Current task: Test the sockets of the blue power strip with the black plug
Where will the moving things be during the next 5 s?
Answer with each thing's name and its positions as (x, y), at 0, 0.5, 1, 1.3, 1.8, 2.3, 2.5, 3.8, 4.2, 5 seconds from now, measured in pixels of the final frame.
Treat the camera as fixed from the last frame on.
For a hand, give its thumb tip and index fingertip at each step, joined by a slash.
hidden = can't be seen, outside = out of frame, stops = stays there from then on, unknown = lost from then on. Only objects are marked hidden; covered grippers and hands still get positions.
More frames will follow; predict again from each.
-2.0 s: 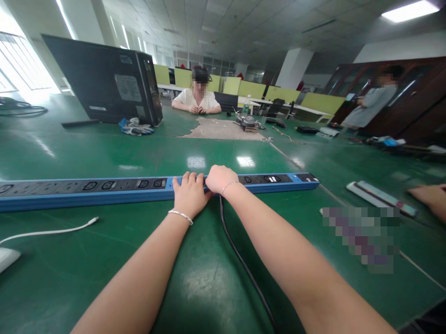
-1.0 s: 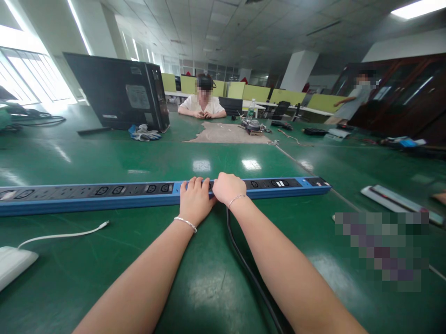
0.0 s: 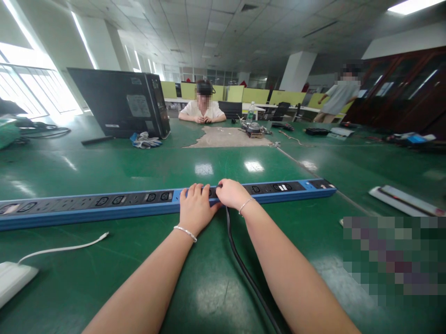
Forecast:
black plug with cable: (219, 191) (219, 189) (219, 190) (220, 189) (219, 189) (221, 188) (223, 183) (271, 182) stops
right hand: (219, 189)/(218, 188) (218, 189)/(217, 190) (219, 188)/(218, 190) (217, 188)/(217, 188) (218, 188)/(218, 187) (218, 188)/(218, 186) (221, 182)/(220, 180) (270, 180)/(271, 181) (269, 180)/(270, 180) (266, 183)/(268, 183)

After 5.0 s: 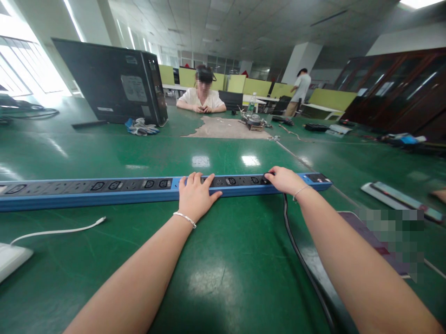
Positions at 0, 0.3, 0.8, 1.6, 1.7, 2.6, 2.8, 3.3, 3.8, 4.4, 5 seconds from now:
black plug with cable: (270, 175) (268, 177) (268, 178) (268, 178) (267, 177) (267, 177) (267, 177) (268, 178) (274, 175) (301, 172) (300, 175)
right hand: (266, 175)/(267, 175) (264, 175)/(268, 176) (263, 176)/(266, 175) (262, 177)/(265, 178) (262, 177)/(266, 178) (263, 175)/(267, 176) (262, 176)/(267, 179) (264, 175)/(273, 175) (273, 170)/(277, 176) (304, 167)/(303, 173) (300, 172)/(302, 176)

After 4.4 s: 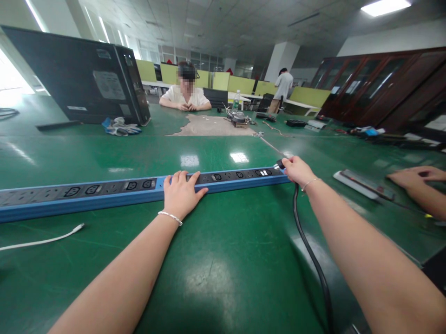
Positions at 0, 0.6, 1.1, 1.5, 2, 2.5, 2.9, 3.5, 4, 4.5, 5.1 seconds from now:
black plug with cable: (282, 164) (281, 168) (280, 168) (280, 170) (279, 169) (280, 169) (279, 169) (279, 169) (280, 170) (279, 169) (291, 163)
right hand: (283, 160)/(284, 165) (281, 165)/(283, 169) (277, 166)/(281, 167) (277, 167)/(282, 166) (277, 167)/(282, 165) (277, 167)/(283, 166) (275, 167)/(282, 166) (275, 168)/(280, 170) (276, 167)/(279, 170) (275, 168)/(282, 171) (291, 161)/(290, 166)

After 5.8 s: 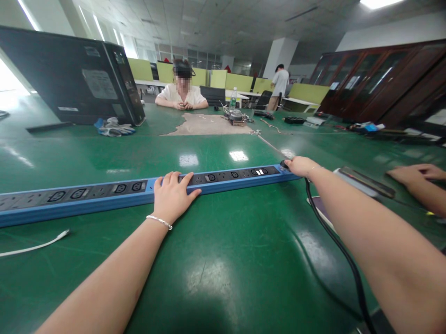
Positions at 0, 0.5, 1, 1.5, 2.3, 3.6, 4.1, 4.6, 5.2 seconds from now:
right hand: (282, 162)/(288, 167) (281, 165)/(287, 169) (281, 167)/(284, 173) (280, 167)/(287, 175) (280, 169)/(283, 174) (289, 163)/(288, 169) (281, 155)/(286, 168) (273, 163)/(279, 172) (275, 163)/(281, 172)

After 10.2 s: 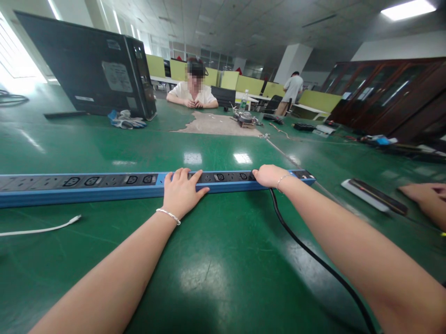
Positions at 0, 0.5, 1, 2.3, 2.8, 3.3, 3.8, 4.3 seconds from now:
black plug with cable: (255, 175) (256, 175) (255, 175) (243, 173) (212, 175) (209, 175) (206, 177) hidden
right hand: (251, 171)/(258, 177) (252, 173)/(258, 179) (252, 171)/(259, 177) (244, 168)/(248, 182) (211, 172)/(216, 188) (204, 172)/(211, 182) (204, 177)/(210, 187) unknown

